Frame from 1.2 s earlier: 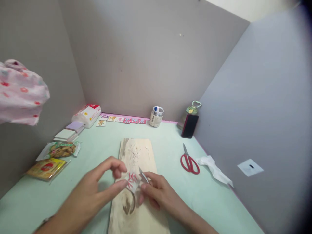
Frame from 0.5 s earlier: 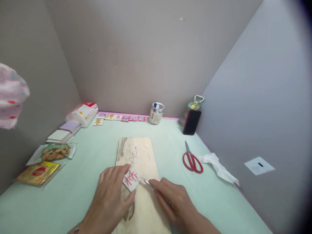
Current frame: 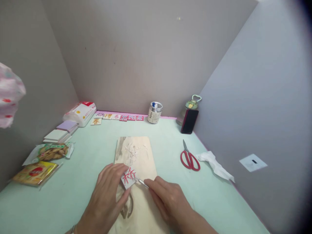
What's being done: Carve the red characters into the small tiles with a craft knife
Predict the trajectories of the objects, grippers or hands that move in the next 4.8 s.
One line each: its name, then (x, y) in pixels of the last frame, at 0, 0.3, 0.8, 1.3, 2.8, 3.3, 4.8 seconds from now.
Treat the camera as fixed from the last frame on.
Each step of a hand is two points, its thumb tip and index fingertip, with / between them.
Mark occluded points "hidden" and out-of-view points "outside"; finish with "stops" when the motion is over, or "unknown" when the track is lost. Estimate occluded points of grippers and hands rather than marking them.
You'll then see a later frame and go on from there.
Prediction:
metal craft knife: (146, 186) (146, 185) (143, 186) (143, 193) (142, 182) (141, 181) (141, 184)
left hand: (126, 185)/(129, 169) (124, 185)/(131, 169) (123, 184)/(129, 169) (123, 183)/(127, 167) (126, 183)/(126, 169) (124, 181)/(127, 169) (120, 181)/(129, 170)
right hand: (154, 189)/(143, 185) (154, 190)/(145, 186) (152, 191)/(146, 193) (153, 197)/(148, 202) (152, 189)/(142, 183) (151, 185)/(141, 180) (152, 189)/(140, 182)

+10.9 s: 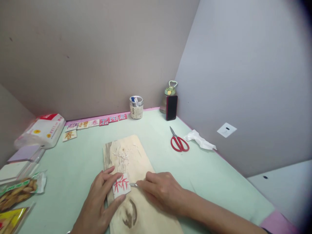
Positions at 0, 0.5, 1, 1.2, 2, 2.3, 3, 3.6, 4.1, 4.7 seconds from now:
metal craft knife: (136, 185) (136, 185) (136, 185) (139, 176) (138, 184) (138, 184) (138, 185) (139, 187) (140, 185) (137, 190)
right hand: (144, 188)/(139, 187) (144, 187)/(139, 186) (143, 186)/(141, 186) (146, 183)/(140, 179) (146, 182)/(142, 183) (146, 182)/(143, 184) (148, 183)/(145, 188) (149, 184)/(140, 187) (149, 184)/(146, 187) (150, 190)/(142, 190)

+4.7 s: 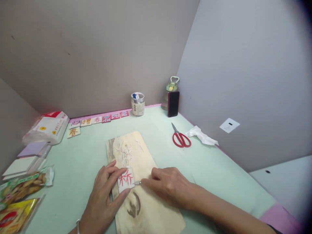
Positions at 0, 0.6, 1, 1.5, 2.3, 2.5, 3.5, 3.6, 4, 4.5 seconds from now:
metal craft knife: (140, 183) (140, 181) (141, 182) (140, 181) (140, 180) (140, 179) (139, 176) (139, 176) (142, 176) (144, 184)
right hand: (153, 184)/(145, 183) (152, 187)/(143, 184) (152, 185)/(144, 185) (152, 186)/(142, 183) (151, 184)/(142, 181) (152, 184)/(142, 181) (149, 175)/(141, 176) (149, 174)/(141, 174) (150, 176)/(143, 175) (150, 183)/(143, 182)

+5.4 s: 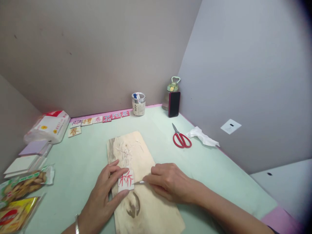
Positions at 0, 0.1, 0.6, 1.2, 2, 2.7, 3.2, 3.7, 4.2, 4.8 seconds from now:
metal craft knife: (143, 182) (143, 182) (143, 184) (142, 183) (142, 182) (141, 181) (141, 179) (141, 179) (140, 178) (136, 177)
right hand: (151, 184)/(146, 184) (151, 184)/(147, 185) (151, 186)/(146, 187) (151, 185)/(146, 187) (152, 184)/(146, 186) (152, 183)/(145, 184) (151, 183)/(145, 183) (151, 181)/(147, 184) (148, 178)/(143, 177) (145, 181)/(135, 173)

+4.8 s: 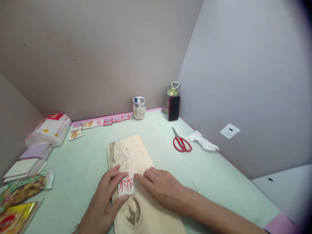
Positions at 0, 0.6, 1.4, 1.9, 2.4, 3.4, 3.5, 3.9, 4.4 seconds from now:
small white tile with red character 桥: (126, 185) (126, 185) (127, 185) (124, 187) (128, 196) (126, 185) stops
metal craft knife: (136, 181) (146, 173) (148, 170) (147, 177) (139, 186) (147, 175) (146, 176) (146, 181) (147, 182)
left hand: (123, 191)/(128, 175) (124, 190)/(123, 170) (124, 188)/(120, 168) (125, 193)/(124, 177) (128, 200)/(127, 185) (126, 192)/(124, 173) (125, 191)/(125, 173) stops
right hand: (145, 186)/(135, 177) (144, 177)/(142, 178) (151, 174)/(149, 178) (141, 189)/(147, 187) (134, 205)/(142, 199) (151, 176)/(146, 178) (151, 178)/(145, 178) (152, 183)/(145, 183) (151, 183)/(144, 184)

